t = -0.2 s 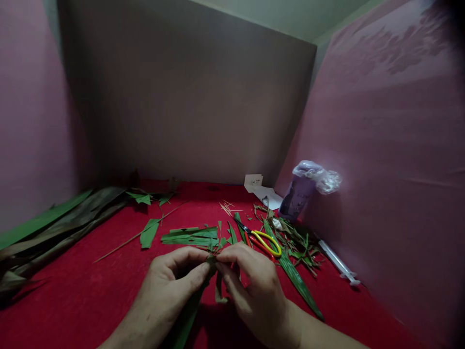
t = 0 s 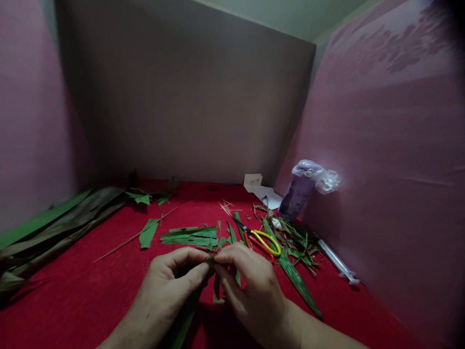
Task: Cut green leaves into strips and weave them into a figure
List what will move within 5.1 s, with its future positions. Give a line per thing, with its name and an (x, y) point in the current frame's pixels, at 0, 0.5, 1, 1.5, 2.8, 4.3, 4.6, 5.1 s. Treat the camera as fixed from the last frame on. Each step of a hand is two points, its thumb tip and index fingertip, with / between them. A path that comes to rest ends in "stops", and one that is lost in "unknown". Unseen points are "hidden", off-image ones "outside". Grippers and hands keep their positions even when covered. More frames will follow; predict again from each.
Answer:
left hand: (215, 263)/(217, 264) (215, 264)/(216, 266) (217, 268)/(220, 269) (218, 270)/(222, 271) (217, 272)/(218, 275) (215, 272)/(223, 271) (217, 270)/(217, 273) (218, 267)/(213, 274)
right hand: (220, 266)/(215, 269) (222, 267)/(215, 274) (222, 270)/(217, 279) (224, 269)/(219, 280) (218, 265)/(219, 267) (216, 260)/(223, 265) (216, 264)/(220, 268) (216, 263)/(219, 270)

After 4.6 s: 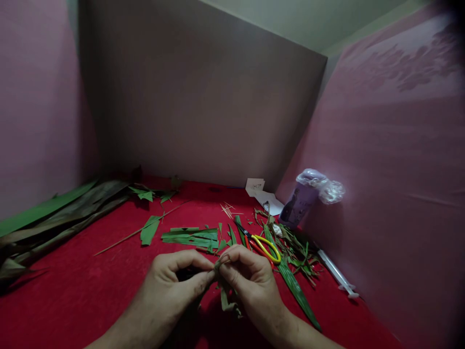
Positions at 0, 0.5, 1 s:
left hand: (220, 272)/(220, 275) (221, 270)/(216, 277) (219, 265)/(211, 271)

